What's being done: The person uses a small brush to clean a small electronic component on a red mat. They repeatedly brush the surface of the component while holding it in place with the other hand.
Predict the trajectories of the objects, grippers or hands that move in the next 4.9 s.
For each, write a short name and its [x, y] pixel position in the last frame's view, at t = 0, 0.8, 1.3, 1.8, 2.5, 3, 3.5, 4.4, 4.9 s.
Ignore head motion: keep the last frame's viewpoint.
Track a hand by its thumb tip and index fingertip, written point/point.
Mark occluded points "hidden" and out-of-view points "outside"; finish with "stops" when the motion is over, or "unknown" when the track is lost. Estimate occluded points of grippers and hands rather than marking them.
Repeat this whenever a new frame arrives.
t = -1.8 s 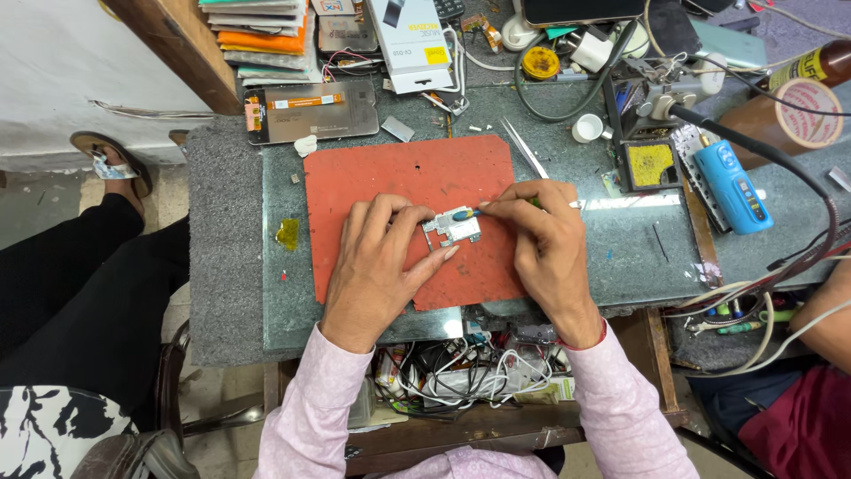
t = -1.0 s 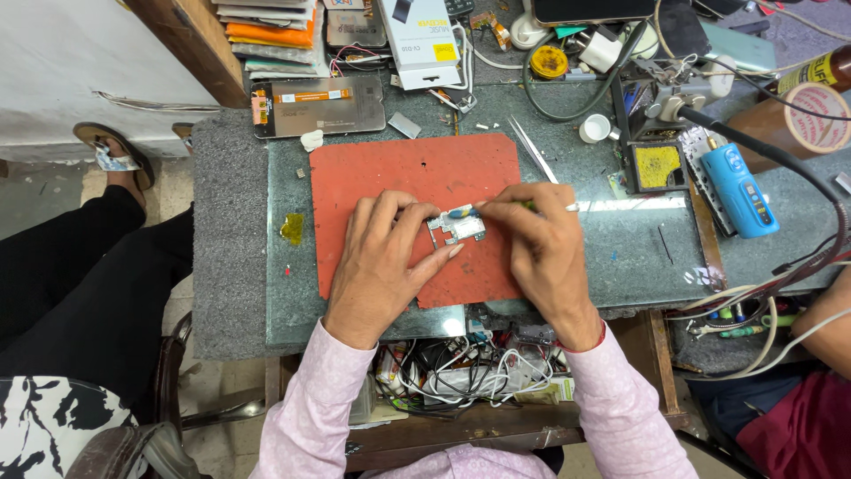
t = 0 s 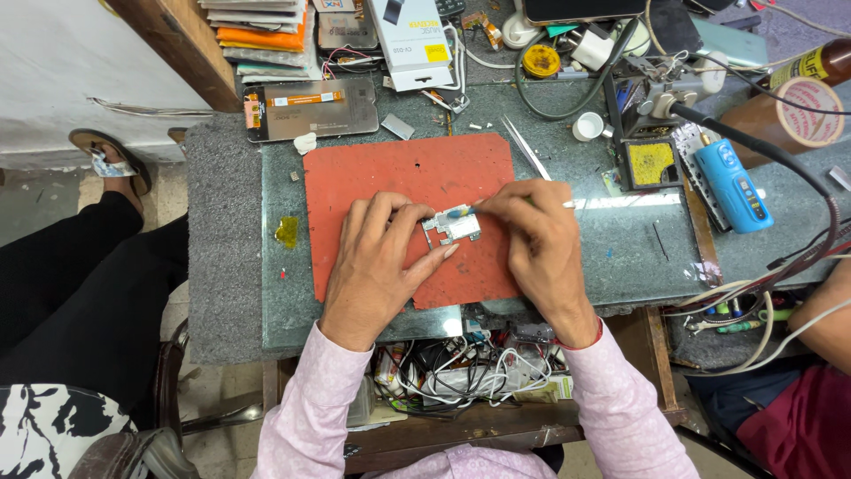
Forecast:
blue and green toothbrush: [461, 212] [461, 210] [453, 215] [445, 227] [454, 221] [452, 223] [449, 224] [466, 208] [469, 205]
right hand: [519, 222]/[486, 205] [515, 221]/[483, 202] [508, 228]/[474, 209] [504, 234]/[469, 218] [512, 230]/[478, 212] [510, 229]/[477, 214] [506, 230]/[475, 216] [522, 221]/[490, 204] [525, 221]/[492, 199]

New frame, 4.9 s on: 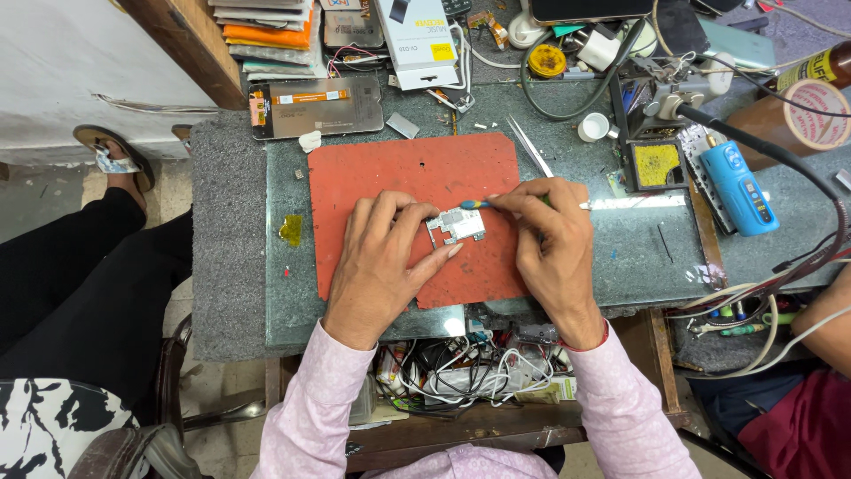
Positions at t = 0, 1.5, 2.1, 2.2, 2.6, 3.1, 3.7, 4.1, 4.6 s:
blue and green toothbrush: [473, 205] [460, 214] [465, 208] [455, 216] [461, 210] [452, 220] [472, 212] [473, 210] [461, 213]
right hand: [530, 221]/[497, 199] [515, 227]/[484, 207] [513, 225]/[483, 206] [509, 230]/[478, 212] [514, 228]/[482, 209] [509, 232]/[476, 213] [527, 222]/[495, 204] [524, 222]/[493, 205] [516, 223]/[486, 208]

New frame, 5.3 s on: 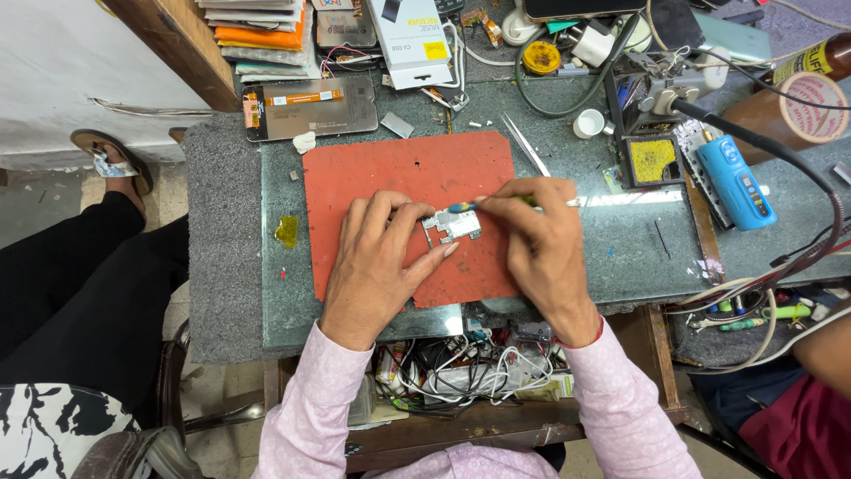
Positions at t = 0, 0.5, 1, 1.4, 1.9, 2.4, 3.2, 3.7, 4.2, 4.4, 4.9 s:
blue and green toothbrush: [461, 208] [444, 222] [455, 210] [445, 218] [450, 216] stops
left hand: [450, 252]/[426, 212] [450, 251]/[426, 211] [450, 252]/[426, 212] [451, 253]/[427, 212] [450, 251]/[427, 212] [453, 253]/[427, 209] outside [716, 448]/[759, 472] outside outside outside

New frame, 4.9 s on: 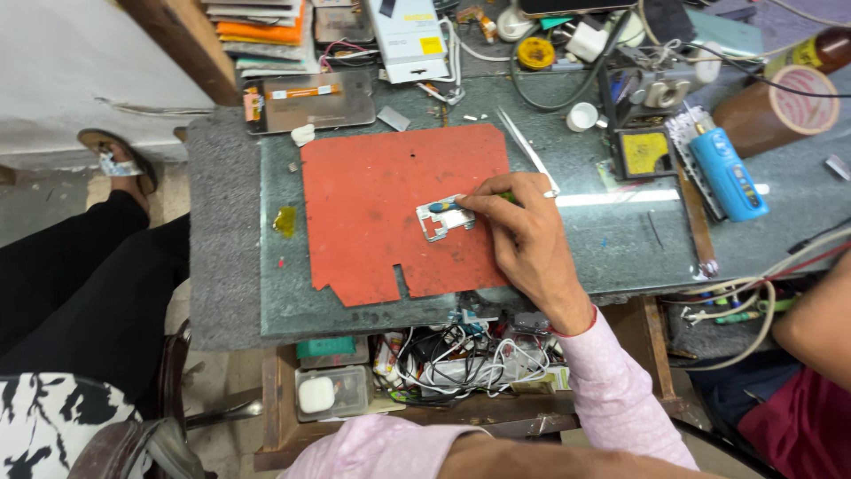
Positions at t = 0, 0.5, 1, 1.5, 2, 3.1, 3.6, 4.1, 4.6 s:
blue and green toothbrush: [443, 206] [438, 205] [449, 202] [431, 209] [436, 205] [471, 178] stops
small phone circuit board with silver shields: [447, 218] [447, 218] [447, 218] [441, 217] [442, 218] [450, 214] [456, 216] [426, 208] [429, 222]
left hand: outside outside [440, 238]/[414, 185] [442, 246]/[414, 205] [440, 247]/[410, 206] [455, 238]/[444, 196] [460, 217]/[450, 197] [412, 221]/[413, 208] [406, 244]/[423, 199]
right hand: [496, 217]/[467, 201] [492, 215]/[463, 198] [499, 213]/[469, 194] [490, 220]/[457, 201] [489, 219]/[453, 198] [510, 187]/[496, 165] [514, 186]/[501, 167] [511, 186]/[498, 170] [509, 187]/[495, 172]

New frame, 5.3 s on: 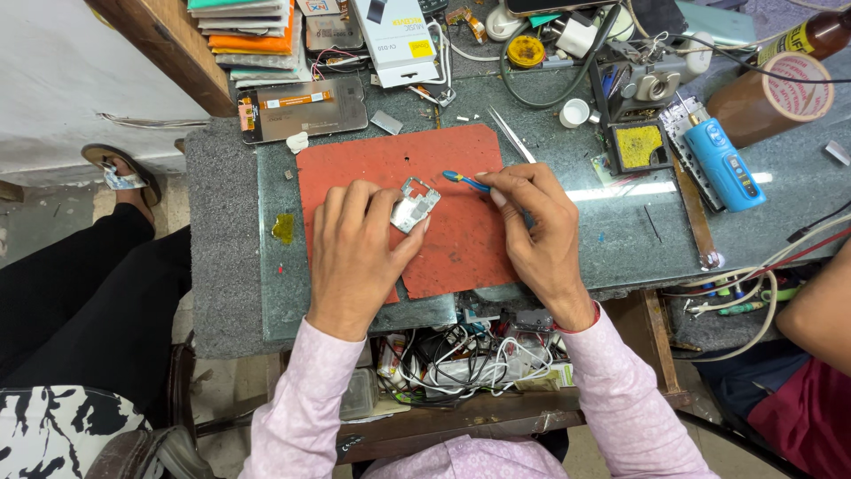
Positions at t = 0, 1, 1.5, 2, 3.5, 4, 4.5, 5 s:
blue and green toothbrush: [460, 178] [446, 183] [433, 199] [443, 186] [441, 192] [439, 187] [441, 186] [442, 181]
left hand: [421, 227]/[398, 202] [424, 222]/[407, 183] stops
right hand: [498, 193]/[484, 177] [466, 216]/[459, 190] [462, 232]/[444, 200] [465, 228]/[449, 188] [461, 229]/[448, 192] stops

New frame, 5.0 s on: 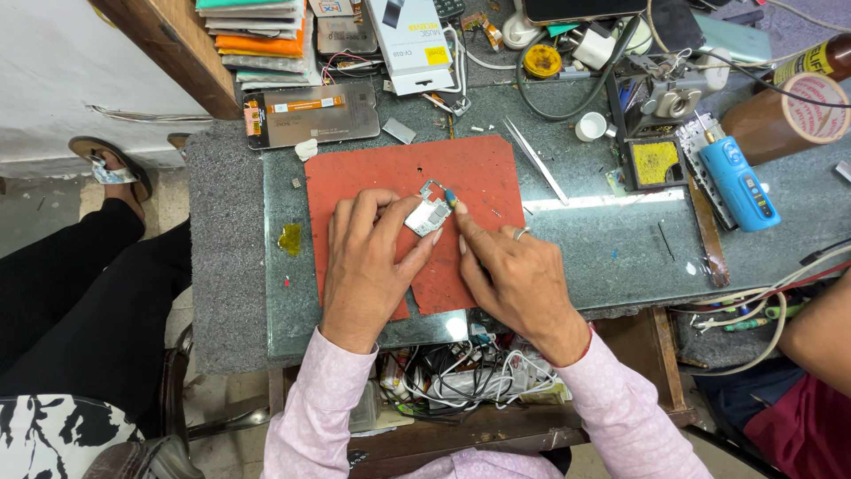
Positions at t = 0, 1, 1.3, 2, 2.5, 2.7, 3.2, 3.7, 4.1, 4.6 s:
blue and green toothbrush: [451, 198] [443, 214] [448, 207] [451, 198] [447, 204] [446, 207] [450, 196] stops

